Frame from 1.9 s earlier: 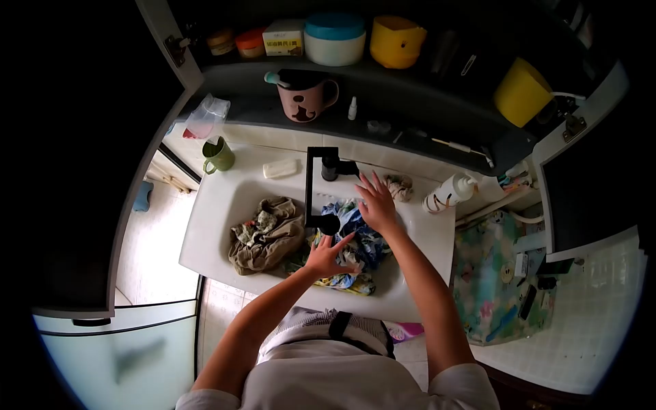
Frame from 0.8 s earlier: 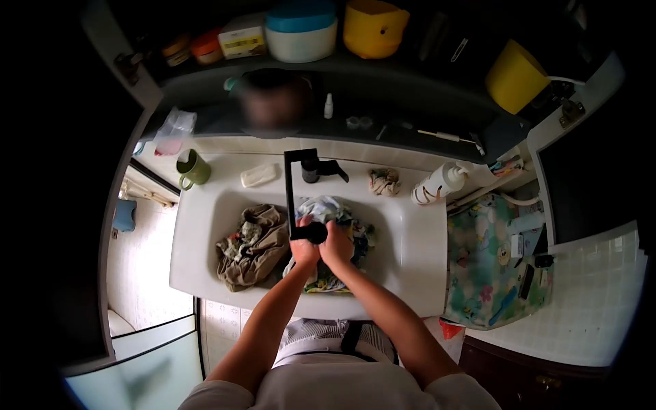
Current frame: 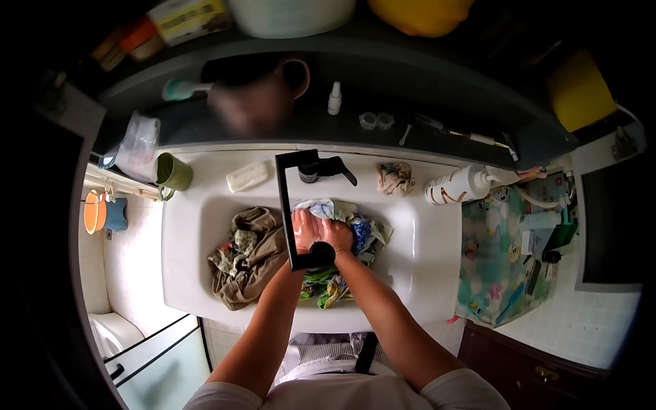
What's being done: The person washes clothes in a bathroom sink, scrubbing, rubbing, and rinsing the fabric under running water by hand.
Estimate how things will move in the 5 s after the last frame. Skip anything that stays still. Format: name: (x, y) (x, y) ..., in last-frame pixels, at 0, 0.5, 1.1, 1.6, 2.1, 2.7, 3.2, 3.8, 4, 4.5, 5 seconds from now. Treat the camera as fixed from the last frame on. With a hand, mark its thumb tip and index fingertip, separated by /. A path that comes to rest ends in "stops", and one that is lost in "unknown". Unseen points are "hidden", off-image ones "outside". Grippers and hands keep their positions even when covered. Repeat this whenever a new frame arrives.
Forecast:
blue and multicolored patterned garment: (336, 249) (330, 266) (340, 272) (341, 262) (338, 245) (336, 255) (331, 260) (342, 277) (344, 273) (338, 265) (338, 244)
left hand: (315, 217)/(307, 212) (306, 294)/(306, 291) (304, 291)/(308, 280) (327, 257)/(318, 249) (327, 234)/(318, 218) (319, 238)/(319, 228) (319, 293)/(317, 289) (337, 263)/(331, 250) (344, 267)/(342, 252) (331, 272)/(331, 260) (334, 239)/(332, 232)
right hand: (321, 224)/(324, 218) (309, 230)/(316, 207) (333, 302)/(329, 295) (336, 257)/(345, 253) (326, 235)/(333, 228) (329, 222)/(336, 223) (310, 236)/(319, 218) (337, 309)/(337, 310) (335, 316)/(335, 314) (332, 263)/(338, 264) (334, 232)/(338, 232)

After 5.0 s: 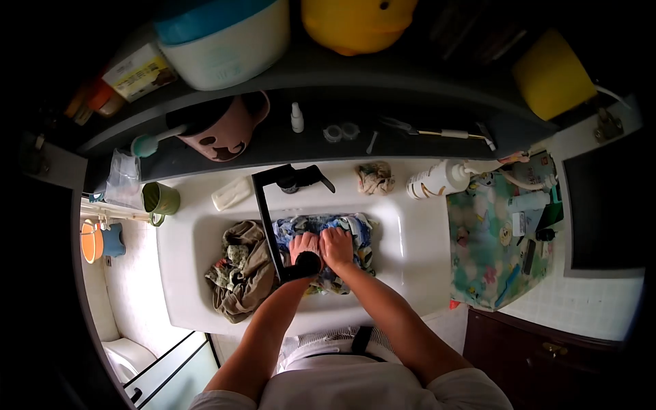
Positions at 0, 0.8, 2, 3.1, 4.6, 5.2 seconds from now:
blue and multicolored patterned garment: (326, 249) (326, 260) (338, 266) (335, 265) (332, 272) (333, 278)
left hand: (322, 244)/(319, 238) (304, 224)/(282, 220) (317, 303)/(310, 299) (324, 267)/(317, 259) (308, 276)/(302, 283) (297, 275)/(292, 280)
right hand: (321, 238)/(325, 237) (326, 231)/(330, 234) (336, 293)/(342, 286) (324, 265)/(328, 266) (302, 225)/(321, 220) (331, 289)/(337, 287)

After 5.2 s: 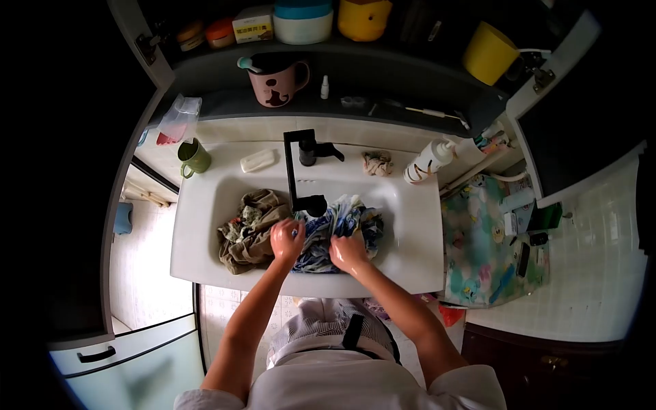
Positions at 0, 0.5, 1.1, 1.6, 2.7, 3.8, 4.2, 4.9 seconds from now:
left hand: (304, 223)/(298, 230) (334, 228)/(330, 223) (322, 240)/(321, 226) (320, 227)/(317, 219) (315, 202)/(312, 200) (319, 279)/(317, 257) (333, 232)/(332, 228) (326, 239)/(327, 231)
right hand: (331, 246)/(337, 247) (336, 240)/(346, 244) (330, 235)/(333, 230) (327, 210)/(329, 209) (323, 196)/(326, 200) (331, 249)/(339, 251) (327, 269)/(334, 269) (327, 235)/(332, 235)

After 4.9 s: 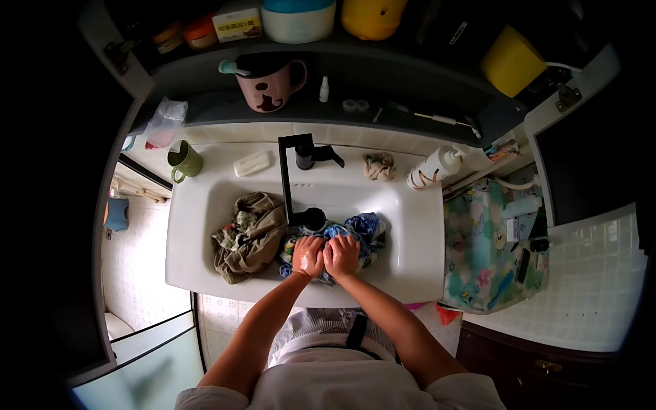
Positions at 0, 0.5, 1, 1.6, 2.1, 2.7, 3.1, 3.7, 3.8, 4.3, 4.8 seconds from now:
blue and multicolored patterned garment: (333, 246) (339, 232) (338, 225) (337, 229) (331, 236) (335, 248) (334, 254) (334, 261) (334, 259) (333, 260) (336, 239)
left hand: (324, 250)/(325, 241) (323, 237)/(323, 230) (317, 212)/(314, 216) (316, 204)/(313, 212) (319, 244)/(310, 234) (323, 283)/(316, 247) (330, 232)/(324, 218) (329, 249)/(325, 238) (327, 252)/(323, 239) (326, 255)/(321, 240) (323, 241)/(322, 232)
right hand: (326, 245)/(331, 245) (325, 226)/(329, 227) (323, 203)/(328, 204) (321, 198)/(324, 200) (308, 214)/(316, 209) (324, 245)/(327, 243) (338, 276)/(335, 272) (329, 234)/(333, 236) (322, 230)/(328, 231) (332, 252)/(332, 241) (328, 236)/(330, 227)

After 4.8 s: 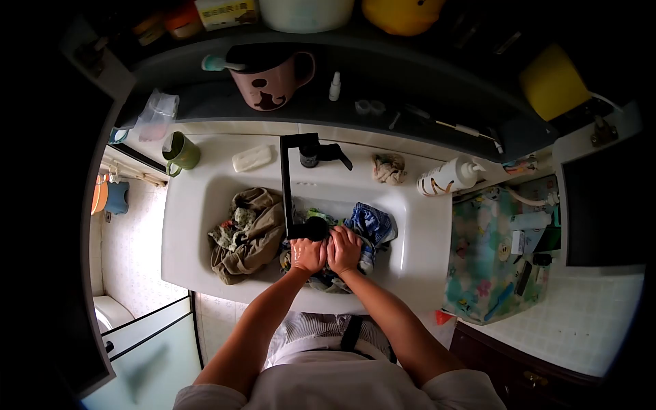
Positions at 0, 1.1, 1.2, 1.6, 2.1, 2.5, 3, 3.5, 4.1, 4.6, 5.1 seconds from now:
blue and multicolored patterned garment: (338, 244) (343, 227) (344, 228) (345, 229) (334, 248) (334, 256) (343, 258) (336, 252) (348, 226) (344, 225) (338, 233)
left hand: (324, 245)/(323, 236) (318, 208)/(314, 209) (317, 208)/(314, 207) (319, 201)/(313, 204) (328, 253)/(319, 238) (328, 279)/(321, 258) (355, 245)/(345, 230) (326, 250)/(319, 234) (325, 227)/(318, 217) (318, 211)/(313, 212) (329, 239)/(316, 220)
right hand: (330, 241)/(332, 231) (325, 206)/(328, 209) (324, 204)/(329, 209) (324, 201)/(330, 204) (315, 215)/(325, 206) (323, 231)/(331, 232) (341, 287)/(344, 284) (330, 252)/(337, 237) (327, 227)/(330, 214) (325, 203)/(332, 204) (364, 208)/(382, 204)

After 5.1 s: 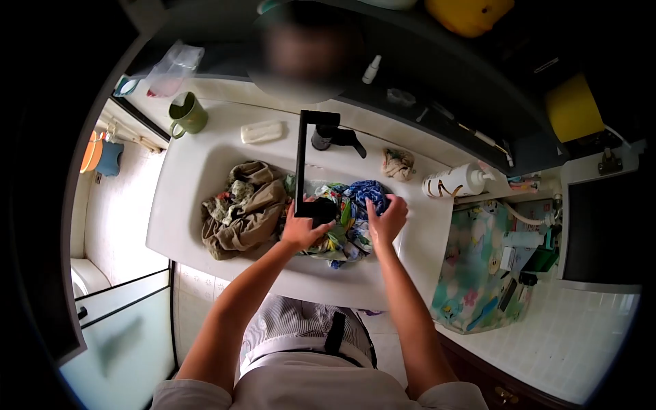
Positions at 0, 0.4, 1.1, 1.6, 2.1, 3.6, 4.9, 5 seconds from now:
blue and multicolored patterned garment: (340, 220) (329, 226) (338, 235) (334, 228) (336, 214) (332, 242) (335, 225) (338, 219)
left hand: (330, 226)/(318, 205) (329, 256)/(312, 223) (347, 235)/(342, 205) (327, 228)/(325, 207) (336, 203)/(331, 183) (310, 205)/(308, 202) (329, 228)/(329, 215) (334, 221)/(335, 206)
right hand: (370, 199)/(389, 198) (330, 226)/(346, 231) (306, 275)/(311, 248) (341, 211)/(344, 217) (351, 192)/(355, 196) (317, 270)/(321, 266) (328, 224)/(336, 213) (331, 215)/(337, 205)

